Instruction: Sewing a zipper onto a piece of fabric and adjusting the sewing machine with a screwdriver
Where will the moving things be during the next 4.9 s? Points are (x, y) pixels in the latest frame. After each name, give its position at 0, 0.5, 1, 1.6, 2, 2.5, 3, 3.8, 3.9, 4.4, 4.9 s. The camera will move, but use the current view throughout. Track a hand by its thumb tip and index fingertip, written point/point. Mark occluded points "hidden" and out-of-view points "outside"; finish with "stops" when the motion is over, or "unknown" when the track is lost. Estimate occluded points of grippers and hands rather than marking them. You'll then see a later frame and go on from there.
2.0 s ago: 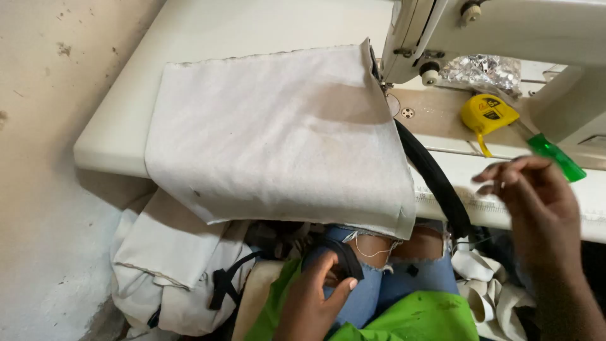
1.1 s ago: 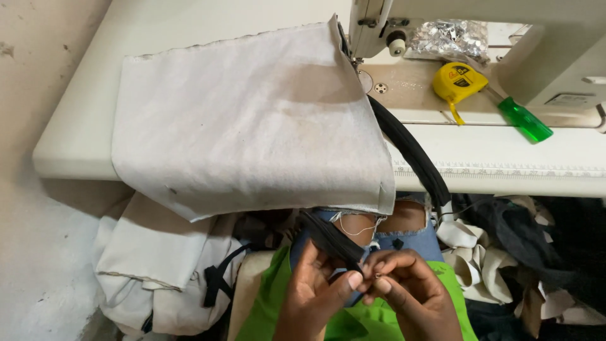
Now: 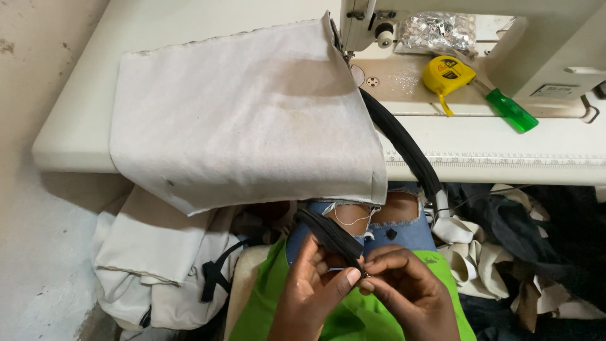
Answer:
black zipper: (331, 235) (333, 236) (335, 234) (337, 234) (343, 227) (344, 225) (346, 227) (337, 229) (334, 232) (328, 239) (342, 242)
small metal zipper slider: (365, 275) (366, 275) (366, 278) (362, 296) (357, 286) (355, 273) (351, 277) (348, 280) (347, 282) (341, 289) (357, 299)
left hand: (355, 272)/(344, 228) (358, 275)/(350, 239) (364, 281)/(352, 270) (356, 296)/(346, 267) (349, 288)/(350, 270) (351, 271)/(342, 264) (347, 277)/(344, 269) (347, 276)/(341, 273) (347, 278)/(342, 275) (339, 284)/(331, 284) (349, 295)/(341, 289)
right hand: (366, 281)/(368, 272) (365, 286)/(373, 281) (369, 282)/(371, 277) (364, 274)/(367, 258) (366, 271)/(368, 263) (366, 260)/(362, 253) (363, 264)/(363, 255) (357, 269)/(355, 263) (358, 269)/(354, 259) (349, 276)/(346, 274) (387, 293)/(383, 291)

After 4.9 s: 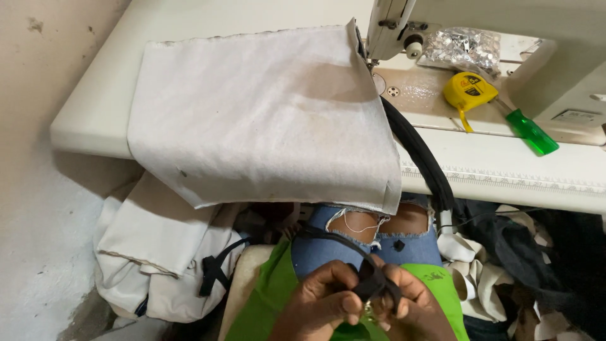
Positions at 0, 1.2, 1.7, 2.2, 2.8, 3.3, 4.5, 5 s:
black zipper: (355, 248) (377, 220) (376, 226) (363, 234) (356, 239) (350, 238) (356, 242) (349, 239)
small metal zipper slider: (366, 307) (381, 257) (379, 263) (367, 270) (354, 273) (350, 265) (355, 272) (347, 262)
left hand: (359, 302)/(350, 295) (371, 253)/(373, 244) (372, 260)/(369, 256) (357, 271)/(360, 263) (347, 276)/(350, 266) (347, 265)/(350, 259) (350, 272)/(352, 264) (343, 267)/(348, 259)
right hand: (398, 303)/(393, 301) (395, 251)/(397, 247) (388, 262)/(390, 260) (376, 270)/(381, 270) (359, 274)/(369, 281) (356, 266)/(358, 271) (366, 269)/(367, 273) (351, 267)/(356, 273)

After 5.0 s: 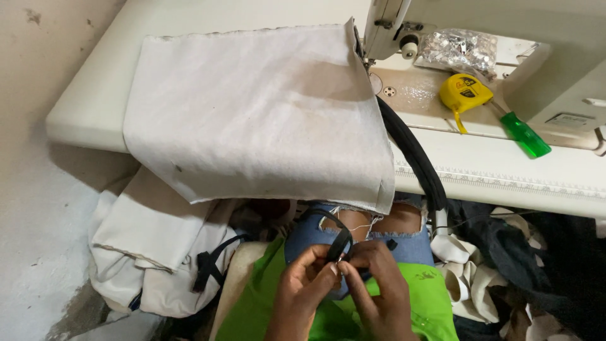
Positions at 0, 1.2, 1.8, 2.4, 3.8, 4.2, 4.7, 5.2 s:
white fabric panel: (260, 114) (260, 114) (260, 114) (260, 114) (262, 88) (262, 87) (259, 90) (255, 91)
black zipper: (397, 129) (397, 129) (397, 129) (397, 129) (376, 85) (375, 83) (373, 86) (371, 89)
black zipper: (342, 239) (332, 241) (314, 264) (363, 267) hidden hidden hidden hidden
small metal zipper slider: (339, 261) (335, 264) (293, 229) hidden hidden hidden hidden hidden
left hand: (336, 266)/(341, 258) (326, 264)/(325, 262) (285, 232)/(287, 229) (377, 270)/(371, 267) (361, 128)/(367, 128) (356, 127)/(373, 108) (354, 136)/(377, 108) (346, 137)/(371, 111)
right hand: (343, 266)/(347, 272) (347, 265)/(343, 274) (325, 293)/(338, 300) (391, 272)/(390, 275) (409, 122)/(408, 124) (379, 151)/(381, 136) (381, 168)/(380, 147) (379, 175)/(377, 147)

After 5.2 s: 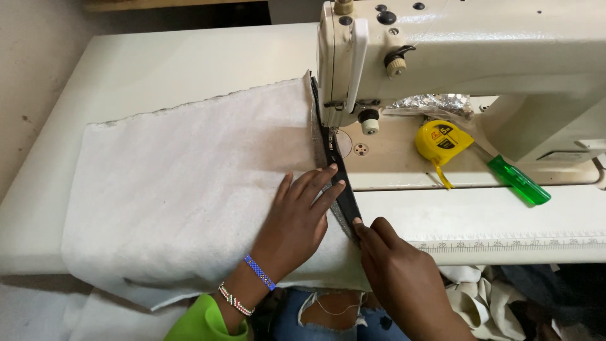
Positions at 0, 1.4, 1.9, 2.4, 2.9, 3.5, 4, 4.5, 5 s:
white fabric panel: (206, 192) (198, 192) (194, 191) (195, 186) (194, 169) (198, 172) (201, 168) (197, 166) (197, 172)
black zipper: (338, 167) (334, 159) (334, 153) (332, 148) (329, 141) (338, 144) (343, 154) (340, 158) (336, 161)
left hand: (321, 215)/(343, 186) (315, 193)/(336, 168) (315, 176)/(334, 156) (312, 166)/(330, 148) (305, 149)/(323, 136) (334, 178)/(351, 171) (340, 190)/(351, 187) (340, 231)/(347, 226) (337, 249)/(344, 251)
right hand: (365, 253)/(357, 221) (355, 224)/(351, 202) (356, 207)/(348, 194) (350, 194)/(345, 179) (343, 183)/(339, 167) (356, 170)/(355, 157) (390, 201)/(393, 183) (363, 232)/(362, 223) (359, 256)/(352, 244)

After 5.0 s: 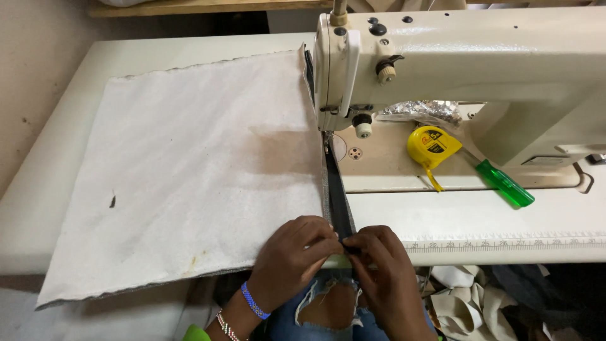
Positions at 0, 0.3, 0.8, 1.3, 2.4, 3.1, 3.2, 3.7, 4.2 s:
white fabric panel: (197, 170) (197, 171) (200, 168) (197, 167) (191, 139) (190, 122) (191, 122) (193, 121) (189, 117)
black zipper: (330, 161) (331, 162) (332, 160) (329, 157) (324, 143) stops
left hand: (332, 246)/(338, 248) (336, 247)/(338, 250) (333, 244)/(348, 226) (344, 226)/(340, 198) (332, 178)/(325, 157) (324, 159)/(320, 133) (322, 161)/(321, 134) (321, 155)/(320, 130) (318, 149)/(319, 128)
right hand: (352, 254)/(346, 242) (346, 256)/(342, 244) (344, 259)/(340, 249) (344, 282)/(343, 243) (349, 205)/(335, 192) (457, 173)/(443, 160) (544, 166)/(534, 150) (593, 175)/(591, 146) (577, 193)/(551, 167)

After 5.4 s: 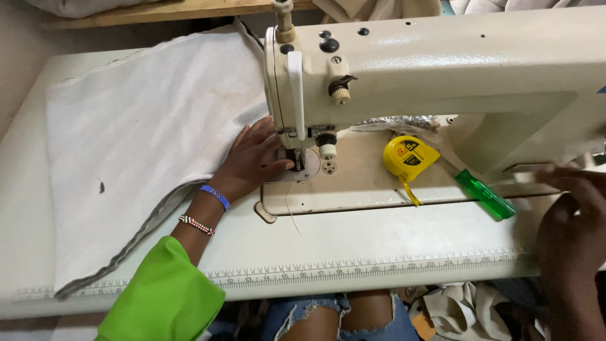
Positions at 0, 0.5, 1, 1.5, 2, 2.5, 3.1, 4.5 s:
white fabric panel: (147, 135) (148, 136) (146, 141) (133, 139) (27, 181) (29, 237) (17, 253) (24, 226)
black zipper: (292, 158) (296, 164) (292, 156) (262, 82) (112, 112) (128, 159) (138, 177) (141, 176)
green-handled screwdriver: (475, 187) (475, 187) (475, 187) (475, 187) (475, 187) (475, 187) (480, 194) (190, 185)
left hand: (290, 165)/(289, 144) (292, 179)/(295, 151) (286, 162)/(288, 153) (270, 137)/(278, 115) (170, 160)/(155, 138) (177, 232)/(188, 212) (202, 251)/(201, 243) (206, 251)/(197, 247)
right hand: (570, 202)/(541, 178) (554, 207)/(532, 174) (575, 204)/(568, 164) (538, 269)/(536, 242) (508, 313)/(498, 289) (563, 303)/(543, 282) (473, 200)/(483, 189) (177, 172)/(194, 169)

